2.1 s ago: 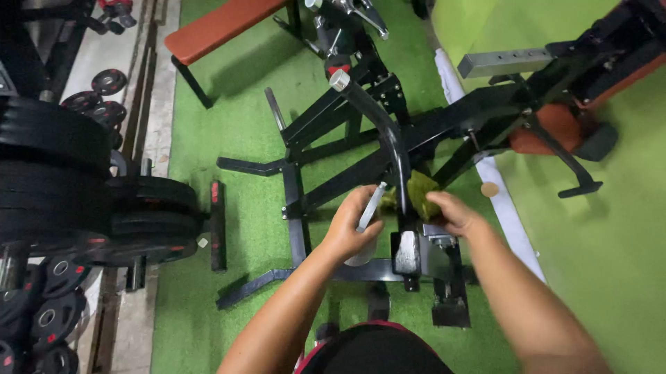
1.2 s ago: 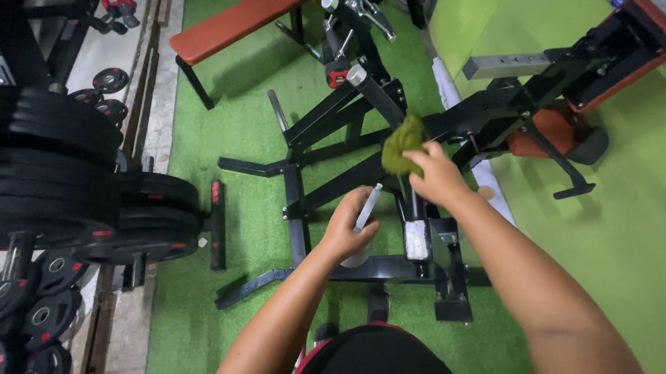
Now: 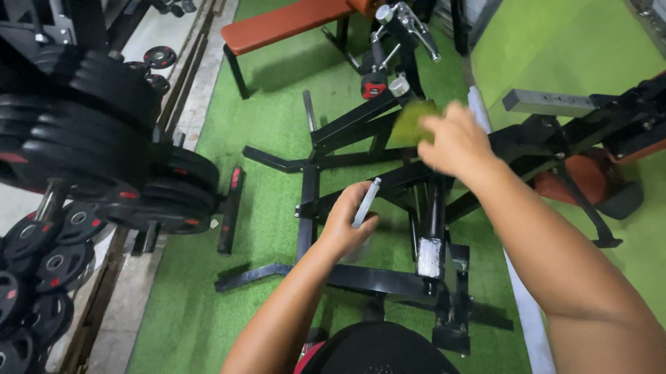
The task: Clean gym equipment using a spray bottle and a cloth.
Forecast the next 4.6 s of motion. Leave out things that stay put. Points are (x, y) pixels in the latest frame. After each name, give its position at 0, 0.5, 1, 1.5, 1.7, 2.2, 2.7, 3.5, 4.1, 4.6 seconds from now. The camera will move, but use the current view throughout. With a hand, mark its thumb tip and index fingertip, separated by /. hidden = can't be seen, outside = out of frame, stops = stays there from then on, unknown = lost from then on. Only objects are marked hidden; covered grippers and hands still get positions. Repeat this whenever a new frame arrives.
translucent spray bottle: (358, 225) (359, 236) (356, 252) (367, 281) (368, 302) (403, 337) (450, 356) (445, 337) stops
olive green cloth: (413, 124) (426, 149) (433, 174) (466, 245) (450, 266) (443, 245) (467, 264) (450, 267) (464, 275) (446, 279)
left hand: (375, 219)/(371, 186) (376, 228)/(373, 196) (373, 247)/(375, 211) (385, 280)/(395, 245) (383, 304)/(393, 272) (416, 332)/(417, 294) (458, 347)/(452, 312) (456, 327)/(444, 303) (457, 325)/(446, 305) (451, 331)/(443, 306)
right hand: (425, 148)/(422, 126) (437, 179)/(429, 152) (448, 206)/(429, 178) (474, 264)/(473, 232) (446, 296)/(450, 264) (456, 274)/(457, 256) (470, 280)/(471, 262) (447, 288)/(456, 273) (462, 288)/(466, 273) (445, 291)/(450, 287)

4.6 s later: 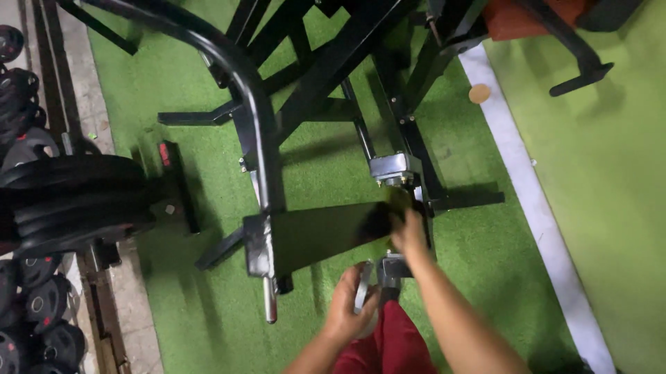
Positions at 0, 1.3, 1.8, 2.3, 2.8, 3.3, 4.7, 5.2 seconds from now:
translucent spray bottle: (364, 302) outside outside (459, 369) (474, 342) (483, 337) (521, 295) (517, 309)
olive green cloth: (395, 206) (384, 283) (429, 285) (430, 280) (448, 270) (456, 262) (437, 230) (423, 242)
left hand: (375, 295)/(365, 266) (388, 373)/(372, 338) (448, 361)/(424, 329) (461, 354)/(436, 322) (479, 331)/(460, 300) (489, 327)/(476, 295) (515, 282)/(485, 273) (511, 295)/(481, 287)
right hand: (396, 220)/(401, 213) (409, 313)/(384, 295) (457, 308)/(432, 292) (456, 305)/(435, 286) (454, 294)/(448, 282) (457, 279)/(457, 259) (445, 244)/(436, 233) (448, 251)/(445, 245)

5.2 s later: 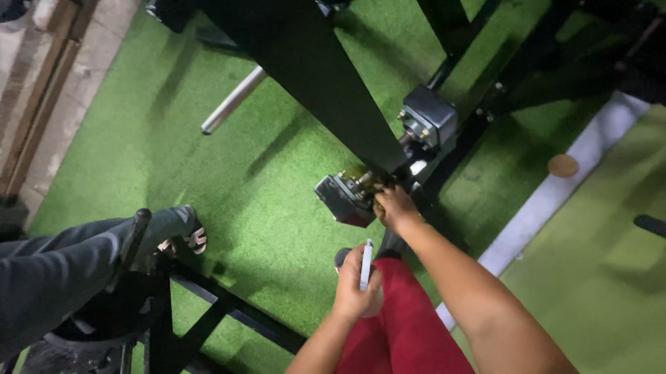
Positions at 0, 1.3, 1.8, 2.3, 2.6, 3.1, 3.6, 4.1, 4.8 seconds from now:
translucent spray bottle: (368, 283) (371, 279) (401, 269) (441, 249) (448, 248) (417, 216) (425, 202) (416, 214) (427, 266)
olive green cloth: (370, 184) (398, 221) (431, 199) (460, 150) (500, 117) (434, 61) (457, 134) (462, 156) (431, 208)
left hand: (376, 272)/(365, 245) (380, 272)/(378, 245) (409, 262)/(409, 233) (453, 240)/(442, 209) (458, 236)/(447, 201) (437, 208)/(429, 173) (443, 192)/(447, 159) (435, 203)/(437, 184) (441, 263)/(450, 239)
right hand: (379, 209)/(382, 204) (391, 231)/(402, 219) (421, 209)/(439, 202) (471, 149)/(475, 139) (513, 126)/(519, 101) (427, 78)/(418, 62) (469, 140)/(466, 136) (462, 163)/(466, 155) (429, 217)/(437, 210)

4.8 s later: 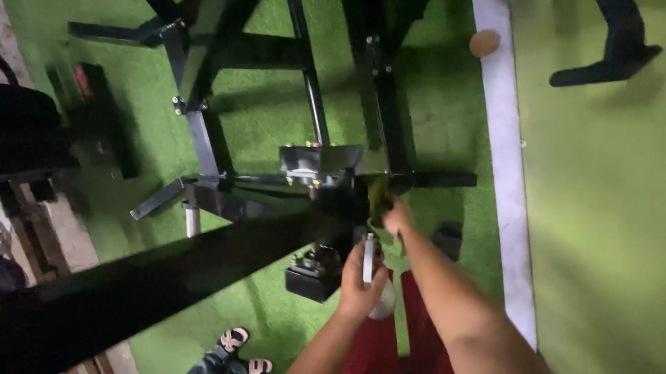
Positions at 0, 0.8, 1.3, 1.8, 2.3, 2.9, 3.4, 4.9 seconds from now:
translucent spray bottle: (375, 282) (399, 280) (397, 257) (403, 256) (413, 247) (420, 246) (433, 282) outside
olive green cloth: (379, 199) (367, 205) (397, 195) (408, 199) (421, 191) (463, 190) (416, 220) outside
left hand: (383, 270)/(375, 246) (401, 270)/(386, 258) (398, 248)/(388, 235) (404, 249)/(395, 233) (417, 241)/(408, 225) (425, 241)/(416, 224) (441, 274)/(422, 251) outside
right hand: (382, 208)/(385, 195) (375, 230)/(369, 203) (408, 201)/(403, 194) (414, 208)/(410, 196) (419, 200)/(421, 187) (463, 199)/(473, 197) (430, 229)/(431, 219) outside

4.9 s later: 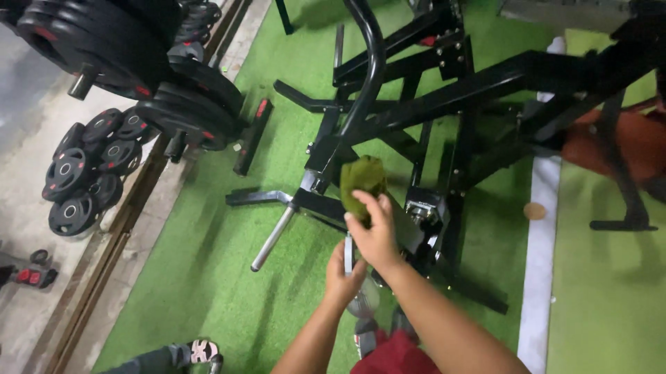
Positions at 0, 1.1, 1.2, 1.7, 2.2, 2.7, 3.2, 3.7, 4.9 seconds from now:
translucent spray bottle: (356, 282) (325, 232) (313, 223) (293, 169) (298, 142) (301, 131) (275, 145) (239, 162) (275, 232)
olive green cloth: (362, 185) (412, 197) (404, 176) (353, 99) (359, 73) (356, 16) (334, 88) (312, 137) (359, 212)
left hand: (365, 259)/(354, 239) (334, 217)/(329, 194) (324, 207)/(321, 186) (304, 158)/(304, 135) (310, 129)/(308, 105) (313, 118)/(308, 94) (288, 134)/(286, 109) (252, 156)/(261, 132) (290, 229)/(294, 211)
right hand: (355, 213)/(364, 190) (403, 212)/(412, 197) (404, 187)/(415, 170) (344, 122)/(357, 97) (358, 70)/(364, 50) (360, 43)/(358, 19) (339, 100)/(339, 82) (317, 163)/(312, 140) (347, 226)/(361, 213)

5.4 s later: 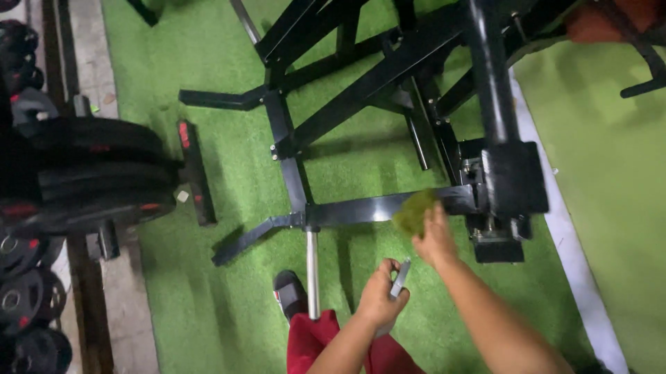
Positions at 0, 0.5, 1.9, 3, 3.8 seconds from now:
translucent spray bottle: (391, 298) (347, 267) (268, 247) (274, 266) (250, 307)
olive green cloth: (415, 212) (409, 200) (301, 223) (315, 235) (315, 283)
left hand: (404, 292)/(396, 267) (355, 267)/(353, 245) (277, 244)/(271, 226) (280, 266)/(279, 248) (257, 305)/(263, 285)
right hand: (416, 238)/(431, 209) (408, 225)/(429, 198) (312, 234)/(308, 223) (308, 242)/(329, 236) (304, 291)/(322, 281)

